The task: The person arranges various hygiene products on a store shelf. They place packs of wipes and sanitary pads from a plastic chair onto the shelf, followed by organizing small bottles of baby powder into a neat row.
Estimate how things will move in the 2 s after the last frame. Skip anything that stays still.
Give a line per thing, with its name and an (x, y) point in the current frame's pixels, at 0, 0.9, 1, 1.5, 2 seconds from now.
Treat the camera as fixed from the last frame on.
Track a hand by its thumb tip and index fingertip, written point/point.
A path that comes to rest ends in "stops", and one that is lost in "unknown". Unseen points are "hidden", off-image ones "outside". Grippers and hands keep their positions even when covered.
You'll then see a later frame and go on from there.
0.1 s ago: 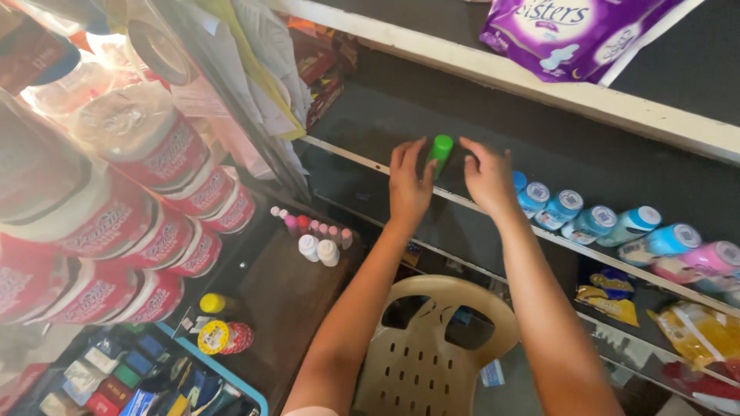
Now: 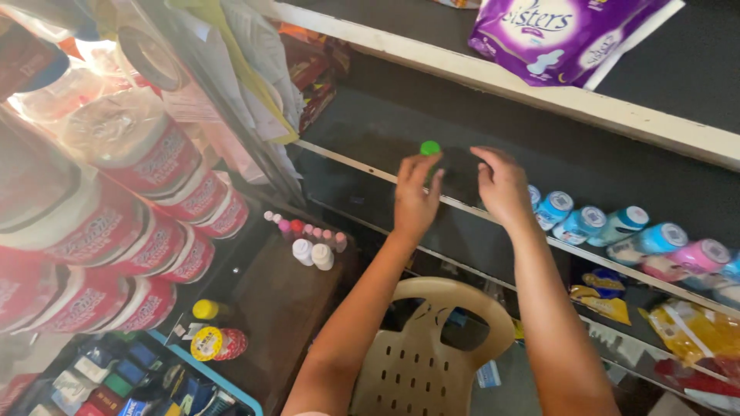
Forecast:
small blue bottle with blue cap: (505, 182) (452, 170) (449, 167) (432, 165) (432, 165)
left hand: (437, 173)/(432, 152) (448, 179)/(444, 156) (444, 176)/(440, 156) (356, 224)/(352, 211) (305, 270)/(296, 258)
right hand: (481, 164)/(474, 147) (460, 176)/(458, 150) (455, 176)/(454, 149) (355, 222)/(347, 205) (322, 260)/(312, 244)

